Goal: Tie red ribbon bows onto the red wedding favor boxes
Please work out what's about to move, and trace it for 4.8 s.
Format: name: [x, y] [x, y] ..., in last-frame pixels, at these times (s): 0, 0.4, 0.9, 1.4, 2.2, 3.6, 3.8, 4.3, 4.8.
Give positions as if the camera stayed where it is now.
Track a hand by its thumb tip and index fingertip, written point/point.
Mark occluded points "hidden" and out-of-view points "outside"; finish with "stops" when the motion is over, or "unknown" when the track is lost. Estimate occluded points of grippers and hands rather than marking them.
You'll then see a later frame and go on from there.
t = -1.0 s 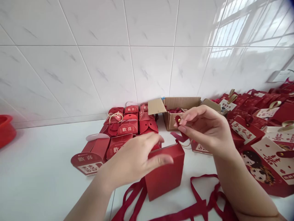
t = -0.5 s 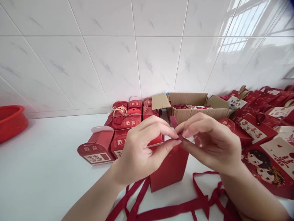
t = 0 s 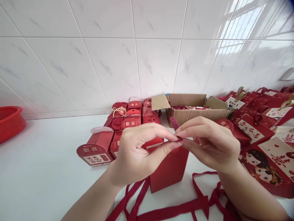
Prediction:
dark red handle strap with stud: [176, 128] [172, 136] [174, 141] [184, 164] [204, 171] [168, 151] [166, 153] [175, 152] [166, 151]
left hand: [176, 144]/[181, 143] [172, 139]/[176, 138] [170, 142]/[179, 142] [173, 154]/[185, 167] [171, 162]/[166, 139] [162, 151]/[156, 161] [162, 152]/[157, 162] [171, 160]/[160, 165] [169, 141]/[149, 150]
right hand: [182, 141]/[179, 138] [179, 141]/[174, 140] [182, 143]/[181, 148] [185, 168]/[187, 171] [231, 198]/[242, 217] [173, 151]/[168, 157] [175, 151]/[169, 158] [173, 157]/[175, 156] [172, 155]/[176, 159]

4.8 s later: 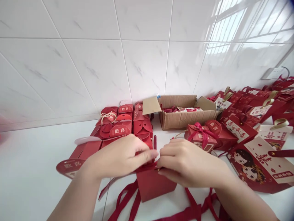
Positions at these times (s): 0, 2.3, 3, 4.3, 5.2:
plain red favor box: [156, 182] [165, 169] stops
dark red handle strap with stud: [155, 163] [195, 161] hidden [189, 145] hidden
right hand: [160, 168]/[165, 171] [198, 162]/[201, 169] [192, 137]/[183, 144] [176, 159]/[185, 150] [186, 150]/[192, 161]

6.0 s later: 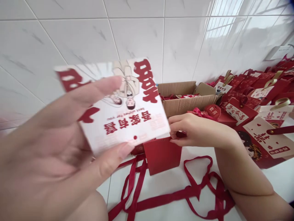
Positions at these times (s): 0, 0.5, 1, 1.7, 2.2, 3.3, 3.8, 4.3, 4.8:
plain red favor box: [163, 153] [167, 156] [167, 155] [169, 154] [169, 154] [182, 144] stops
white printed wedding card topper: [147, 129] [155, 137] [161, 150] [167, 146] [168, 146] [185, 140] [182, 137] stops
right hand: [176, 138]/[181, 144] [177, 137]/[184, 141] [177, 137]/[183, 142] [184, 136]/[191, 137] [183, 137]/[190, 138] [196, 129]/[202, 129] [197, 128]/[204, 130] [195, 128]/[201, 128] [207, 120]/[198, 125]

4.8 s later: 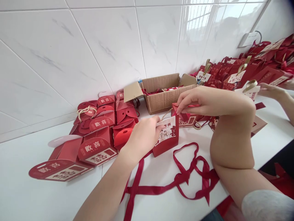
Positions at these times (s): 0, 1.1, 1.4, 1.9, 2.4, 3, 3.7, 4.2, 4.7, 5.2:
plain red favor box: [166, 137] [162, 140] [162, 140] [161, 141] [159, 141] [156, 183] [137, 172] [146, 158] [147, 156] [144, 157]
dark red handle strap with stud: hidden hidden hidden [167, 119] [167, 118] [162, 118] [150, 118] [163, 128] [165, 129] [170, 121]
white printed wedding card topper: [167, 129] [163, 134] [162, 134] [163, 133] [159, 132] [165, 183] [142, 161] [156, 147] [158, 141] [157, 144]
left hand: [162, 125]/[159, 130] [161, 125]/[157, 134] [158, 127]/[161, 129] [160, 127]/[158, 132] [166, 136]/[161, 130] [173, 144]/[180, 146] [144, 107]/[139, 109] [159, 132]/[163, 114] [160, 134]/[161, 114] [158, 132]/[154, 112]
right hand: [184, 111]/[178, 117] [166, 127]/[163, 133] [162, 127]/[159, 131] [165, 122]/[170, 123] [165, 122]/[164, 125] [182, 199]/[188, 193] [160, 147]/[163, 155] [170, 128]/[172, 137] [170, 127]/[171, 133] [169, 123]/[164, 126]

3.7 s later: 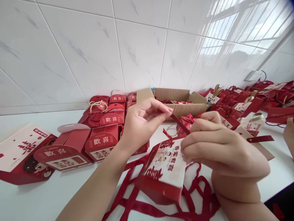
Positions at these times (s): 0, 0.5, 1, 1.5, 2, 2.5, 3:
plain red favor box: [162, 172] [170, 161] [171, 159] [167, 160] [177, 147] [183, 141] [179, 149]
dark red handle strap with stud: [180, 123] [190, 136] [192, 137] [197, 131] [199, 122] [204, 130] [195, 129]
white printed wedding card topper: [168, 163] [181, 152] [184, 147] [181, 150] [180, 138] [183, 137] [180, 141]
left hand: [173, 113]/[169, 113] [187, 138]/[194, 123] [188, 140]/[192, 122] [188, 138]/[185, 119] [183, 129]/[181, 119] [182, 133]/[178, 131] [175, 132]/[181, 107]
right hand: [192, 152]/[187, 161] [197, 137]/[197, 146] [196, 136]/[197, 142] [192, 133]/[188, 134] [188, 124]/[191, 124] [192, 135]/[191, 131] [185, 131]/[191, 135]

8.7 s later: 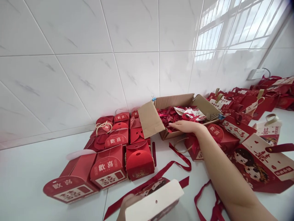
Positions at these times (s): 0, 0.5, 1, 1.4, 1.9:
dark red handle strap with gold stud: hidden [171, 124] [175, 104] [157, 157] [150, 151]
right hand: [169, 124]/[169, 126] [171, 123]/[172, 127] [185, 116]/[181, 112] [180, 167]/[167, 180] [161, 175]/[160, 163]

